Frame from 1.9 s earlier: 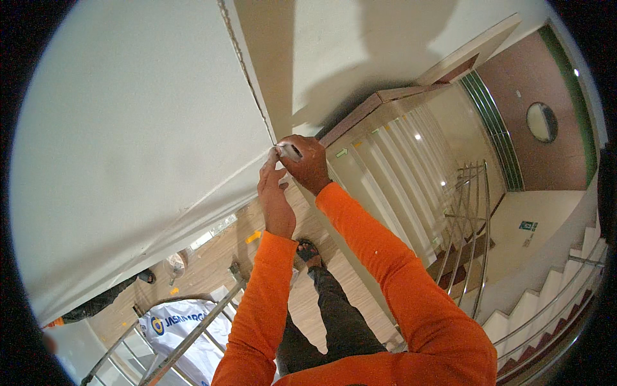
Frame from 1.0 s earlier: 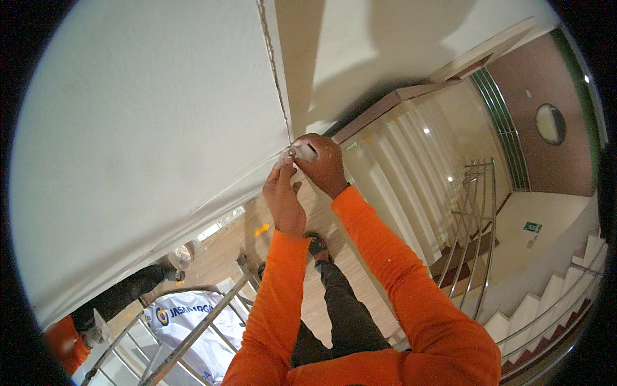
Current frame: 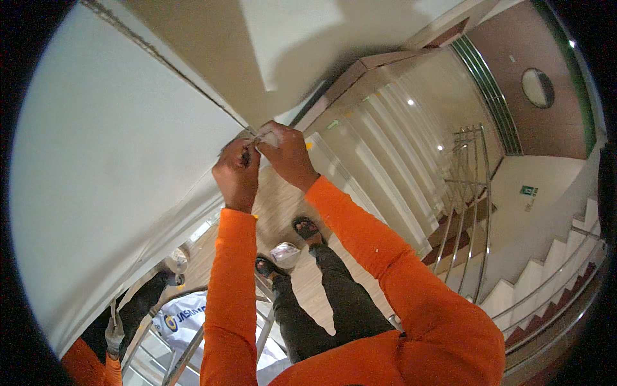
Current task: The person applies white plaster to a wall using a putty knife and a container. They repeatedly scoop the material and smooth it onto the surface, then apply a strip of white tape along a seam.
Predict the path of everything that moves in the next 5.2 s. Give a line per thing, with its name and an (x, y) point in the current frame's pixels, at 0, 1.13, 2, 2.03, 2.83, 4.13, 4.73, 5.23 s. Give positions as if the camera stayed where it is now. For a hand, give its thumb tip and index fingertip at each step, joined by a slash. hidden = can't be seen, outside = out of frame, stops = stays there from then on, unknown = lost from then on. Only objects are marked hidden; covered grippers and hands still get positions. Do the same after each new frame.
roll of white tape: (269, 138) (295, 134) hidden hidden (284, 136) (283, 127) (279, 123) (279, 122)
left hand: (253, 146)/(248, 143) (276, 150)/(270, 142) (275, 141)/(273, 142) (275, 141)/(273, 141) (257, 157)/(255, 144) (258, 155)/(247, 145) (260, 153)/(256, 137) (269, 162)/(260, 143)
right hand: (255, 142)/(260, 133) (290, 139)/(288, 129) (281, 123)/(281, 116) (280, 123)/(281, 116) (272, 135)/(274, 130) (272, 130)/(275, 119) (275, 134)/(282, 110) (277, 130)/(279, 112)

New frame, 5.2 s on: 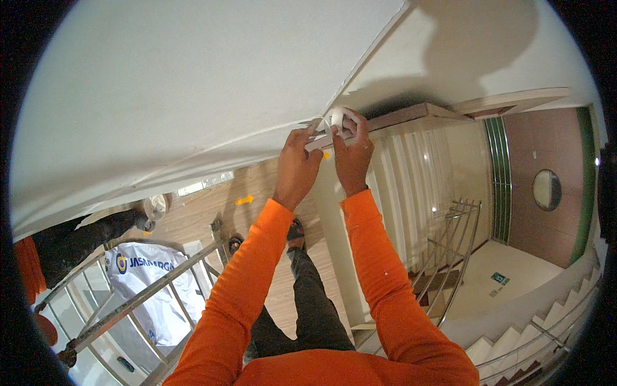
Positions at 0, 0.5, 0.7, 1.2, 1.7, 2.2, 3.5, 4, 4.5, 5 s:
roll of white tape: (340, 122) (375, 115) (386, 102) (451, 84) (482, 95) (437, 104) hidden hidden hidden hidden
metal putty knife: hidden hidden hidden hidden hidden hidden (218, 230) (157, 230) (164, 210) (195, 212)
left hand: (315, 152)/(315, 131) (315, 145)/(314, 123) (312, 145)/(312, 122) (309, 146)/(309, 122) (311, 146)/(308, 124) (315, 149)/(313, 130) (246, 280)/(248, 278) (231, 270)/(229, 270) (236, 260)/(239, 259) (260, 264)/(258, 265)
right hand: (335, 128)/(345, 113) (368, 118)/(377, 103) (377, 120)/(392, 95) (420, 97)/(463, 86) (448, 87)/(470, 80) (414, 103)/(435, 91) (214, 236)/(218, 229) (152, 246)/(152, 232) (173, 220)/(168, 213) (206, 221)/(206, 213)

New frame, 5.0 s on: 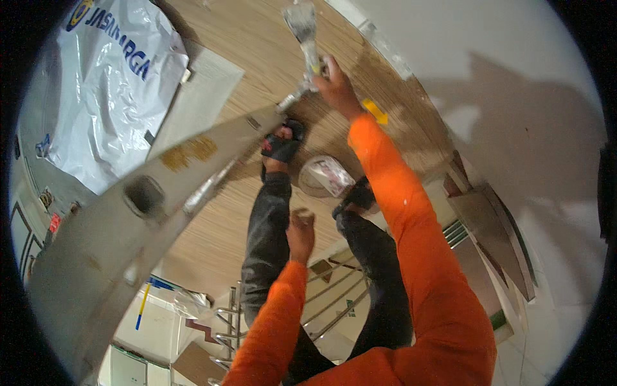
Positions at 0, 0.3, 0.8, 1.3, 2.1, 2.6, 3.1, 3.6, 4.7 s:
metal putty knife: (306, 37) (371, 163) (369, 172) (369, 175) (491, 210) (427, 265) (436, 304) (409, 286) (411, 271)
plaster bowl with red scraper inside: (325, 178) (325, 178) (319, 178) (331, 165) (416, 239) (446, 252) (434, 241) (423, 227) (337, 135)
left hand: (311, 216)/(303, 210) (304, 177)/(300, 158) (311, 156)/(316, 150) (308, 168)/(313, 146) (395, 246)/(400, 203) (423, 261)/(419, 219) (404, 255)/(392, 213) (391, 238)/(379, 202) (309, 168)/(309, 154)
right hand: (310, 74)/(316, 60) (372, 186)/(375, 176) (369, 199)/(372, 189) (371, 194)/(381, 188) (459, 234)/(471, 215) (422, 292)/(430, 279) (427, 322)/(424, 308) (417, 308)/(399, 302) (403, 291)/(403, 276)

